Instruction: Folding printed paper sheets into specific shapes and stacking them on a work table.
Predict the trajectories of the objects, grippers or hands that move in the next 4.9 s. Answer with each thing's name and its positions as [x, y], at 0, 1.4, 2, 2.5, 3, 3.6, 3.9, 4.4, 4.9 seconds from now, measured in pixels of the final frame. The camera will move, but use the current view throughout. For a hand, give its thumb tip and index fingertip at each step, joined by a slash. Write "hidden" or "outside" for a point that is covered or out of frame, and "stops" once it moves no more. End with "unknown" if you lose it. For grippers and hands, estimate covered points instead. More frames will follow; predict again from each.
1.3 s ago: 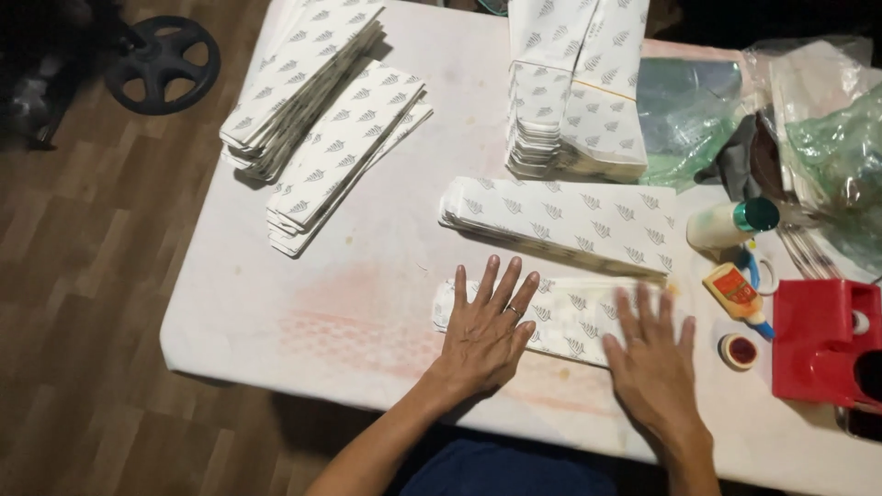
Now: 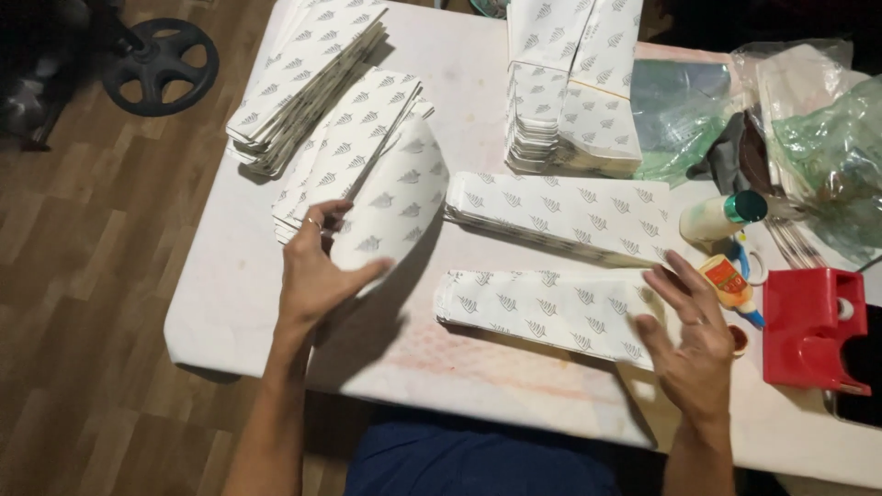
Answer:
nested bunch of leaf-print paper sleeves: [393, 204] [508, 352] [368, 351] [493, 369] [339, 348] [484, 377] [361, 348] [476, 374] [374, 349]
leaf-print paper sleeve: hidden [591, 332] [564, 293] [564, 293] hidden hidden hidden hidden hidden
leaf-print paper sleeve: hidden hidden hidden [585, 371] [561, 302] [561, 302] hidden hidden hidden
leaf-print paper sleeve: hidden hidden hidden hidden hidden [577, 379] [577, 316] [567, 306] hidden
left hand: [386, 262]/[348, 205] [439, 415]/[464, 324] [288, 428]/[326, 337] [416, 419]/[454, 339] [258, 435]/[291, 343] [411, 425]/[446, 342] [289, 424]/[317, 338] [400, 426]/[434, 339] [308, 419]/[334, 336]
right hand: [638, 314]/[650, 272] [597, 335]/[592, 316] [698, 311]/[696, 298] [590, 354]/[586, 333] [697, 310]/[707, 290] [582, 355]/[581, 333] [658, 327]/[673, 305] [557, 361]/[557, 349] [659, 338]/[674, 316]

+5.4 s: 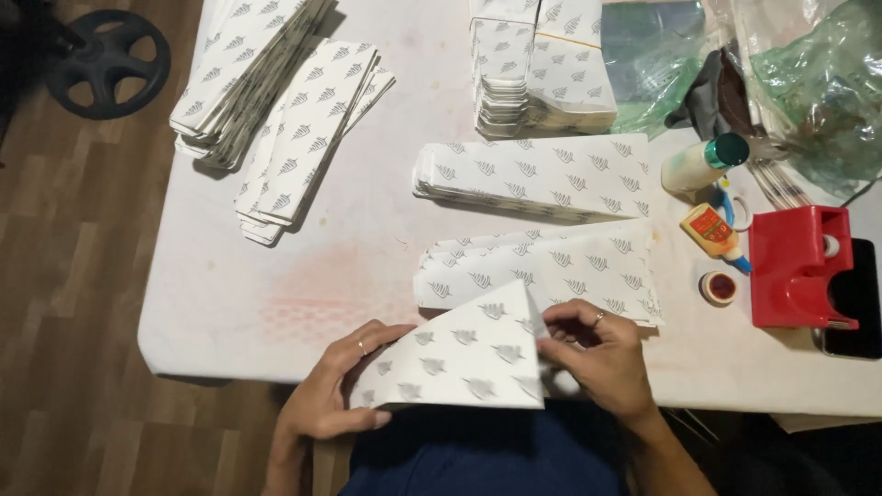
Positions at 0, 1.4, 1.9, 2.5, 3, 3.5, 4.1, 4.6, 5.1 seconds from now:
nested bunch of leaf-print paper sleeves: [452, 355] [462, 364] [325, 351] [486, 362] [301, 329] [472, 353] [417, 352] [396, 343] [468, 346]
leaf-print paper sleeve: hidden [568, 354] [538, 277] [538, 277] hidden hidden hidden hidden hidden
leaf-print paper sleeve: hidden hidden hidden [591, 345] [565, 287] [551, 281] hidden hidden hidden
leaf-print paper sleeve: hidden hidden hidden hidden hidden hidden [574, 314] [542, 261] [542, 261]
left hand: [392, 417]/[415, 329] [392, 421]/[412, 329] [262, 434]/[271, 346] [409, 414]/[425, 324] [243, 415]/[251, 332] [405, 409]/[422, 322] [357, 404]/[368, 321] [337, 417]/[345, 327] [399, 400]/[421, 311]
right hand: [539, 341]/[545, 321] [577, 322]/[575, 308] [681, 269]/[691, 249] [579, 318]/[577, 299] [677, 271]/[679, 256] [555, 330]/[556, 311] [610, 303]/[615, 276] [577, 298]/[572, 281] [570, 310]/[562, 300]

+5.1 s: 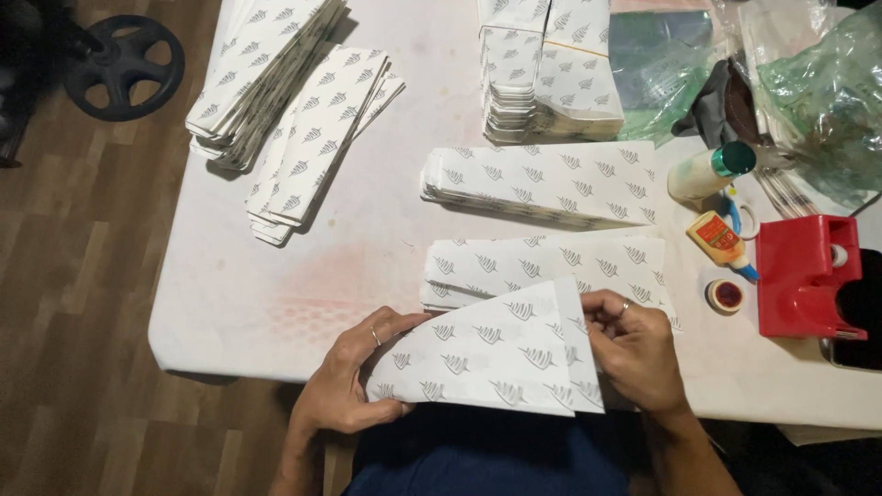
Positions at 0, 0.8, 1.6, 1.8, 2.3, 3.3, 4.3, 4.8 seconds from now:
nested bunch of leaf-print paper sleeves: [475, 351] [464, 242] hidden hidden hidden hidden hidden hidden
stack of leaf-print paper sleeves: [544, 271] [544, 271] [566, 284] [561, 274] [559, 269] [534, 273] stops
leaf-print paper sleeve: [579, 344] [580, 278] hidden hidden hidden hidden hidden hidden
second nested bunch of leaf-print paper sleeves: hidden hidden [325, 135] [325, 135] [325, 135] [325, 135] [346, 142] [394, 149]
left hand: [407, 404]/[430, 316] [409, 313]/[437, 232] [503, 346]/[545, 251] [501, 340]/[529, 230] [488, 313]/[527, 229] [510, 293]/[505, 245] [325, 187]/[295, 134] [372, 209]/[361, 196]
right hand: [577, 318]/[569, 308] [665, 274]/[652, 270] [579, 363]/[546, 257] [578, 343]/[548, 239] [590, 325]/[549, 237] [537, 297]/[534, 248] [576, 282]/[578, 216] [572, 271]/[570, 226]

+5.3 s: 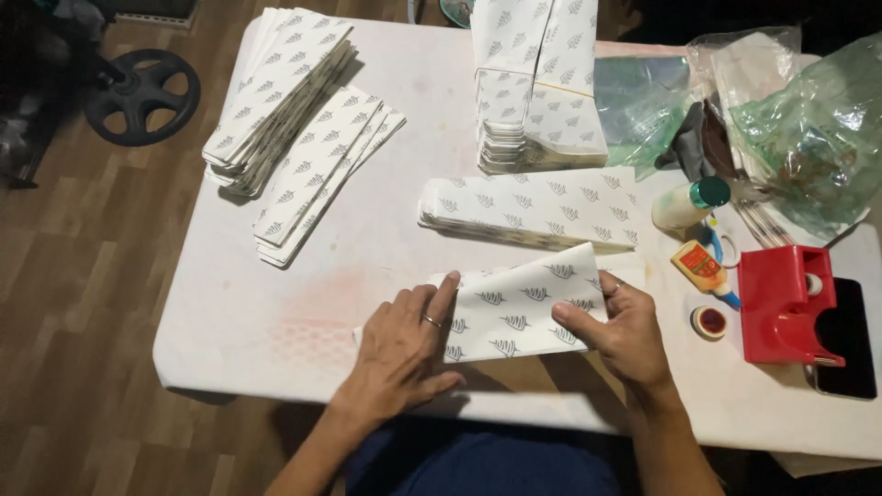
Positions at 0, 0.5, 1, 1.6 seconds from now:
second nested bunch of leaf-print paper sleeves: [507, 309] [500, 325] [473, 343] [284, 355]
leaf-print paper sleeve: hidden hidden [574, 321] [521, 297]
left hand: [460, 380]/[452, 274] [444, 387]/[455, 314] [395, 404]/[404, 328] [453, 362]/[426, 277]
right hand: [555, 309]/[556, 283] [574, 312]/[573, 295] [584, 325]/[591, 299] [555, 342]/[572, 258]

